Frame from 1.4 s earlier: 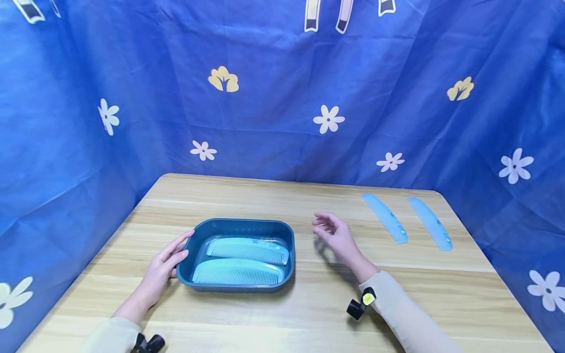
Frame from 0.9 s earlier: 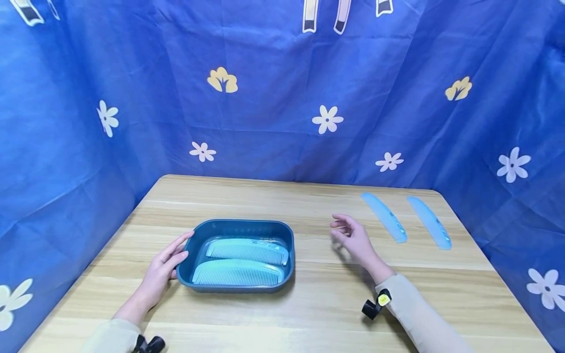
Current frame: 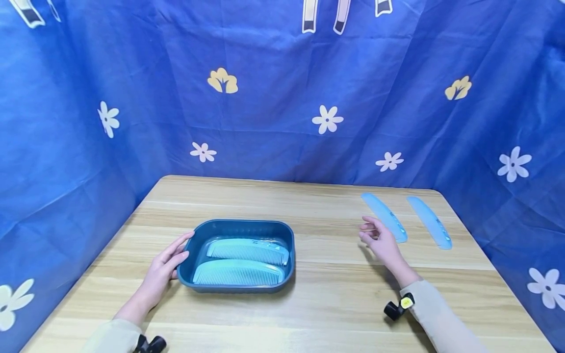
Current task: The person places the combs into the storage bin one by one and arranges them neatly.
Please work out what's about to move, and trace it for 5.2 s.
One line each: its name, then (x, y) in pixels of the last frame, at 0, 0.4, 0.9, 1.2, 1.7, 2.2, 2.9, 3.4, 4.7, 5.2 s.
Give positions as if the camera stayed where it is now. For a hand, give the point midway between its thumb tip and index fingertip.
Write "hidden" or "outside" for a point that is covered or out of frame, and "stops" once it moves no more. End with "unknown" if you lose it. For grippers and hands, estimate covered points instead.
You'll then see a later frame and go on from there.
light blue plastic comb: (386, 216) (386, 216) (386, 216) (386, 216) (386, 216) (384, 216) (382, 214) (377, 215) (360, 211) (348, 210)
right hand: (347, 226) (364, 220) (384, 217) (387, 216) (382, 213) (376, 214) (373, 214) (370, 211) (353, 206) (341, 206)

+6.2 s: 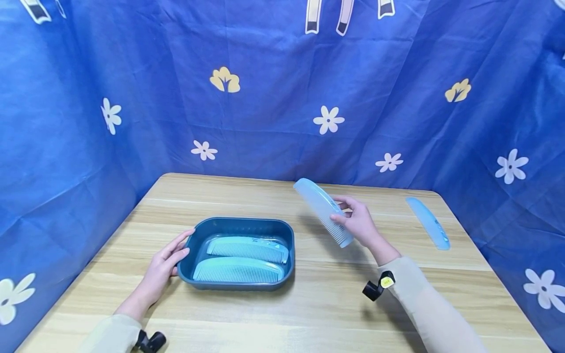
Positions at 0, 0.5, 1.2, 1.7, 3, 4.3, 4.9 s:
light blue plastic comb: (324, 212) (311, 216) (288, 221) (266, 220) (249, 242) (248, 249) (248, 249)
right hand: (317, 208) (304, 212) (279, 217) (259, 216) (238, 237) (251, 228) (266, 224)

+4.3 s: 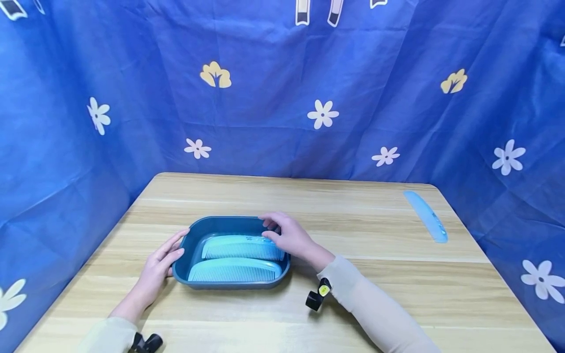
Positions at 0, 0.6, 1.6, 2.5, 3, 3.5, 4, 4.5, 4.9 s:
right hand: (246, 226) (260, 222) (287, 222) (318, 223) (338, 221) (360, 216) (383, 216) (401, 215) (413, 212)

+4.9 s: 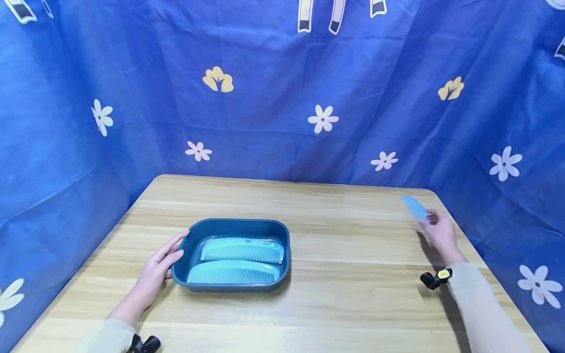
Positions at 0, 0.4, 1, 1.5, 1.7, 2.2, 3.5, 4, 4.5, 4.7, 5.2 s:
light blue plastic comb: (422, 216) (422, 216) (424, 219) (423, 218) (422, 219) (420, 222) (393, 217) (380, 217) (367, 218) (359, 220) (346, 222)
right hand: (411, 216) (415, 216) (416, 219) (415, 221) (414, 222) (414, 220) (389, 213) (374, 212) (359, 213) (351, 215) (339, 217)

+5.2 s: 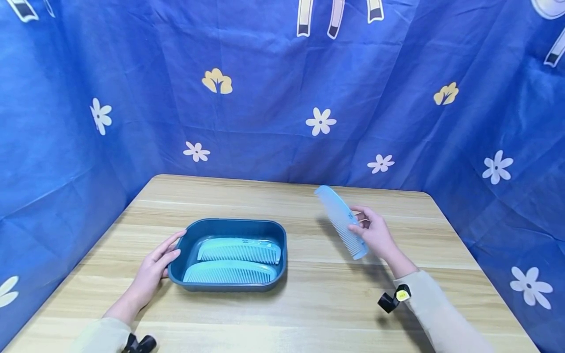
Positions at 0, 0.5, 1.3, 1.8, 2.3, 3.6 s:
light blue plastic comb: (343, 222) (323, 226) (285, 226) (256, 226) (240, 244) (229, 271)
right hand: (335, 218) (315, 222) (278, 222) (250, 222) (233, 239) (226, 252)

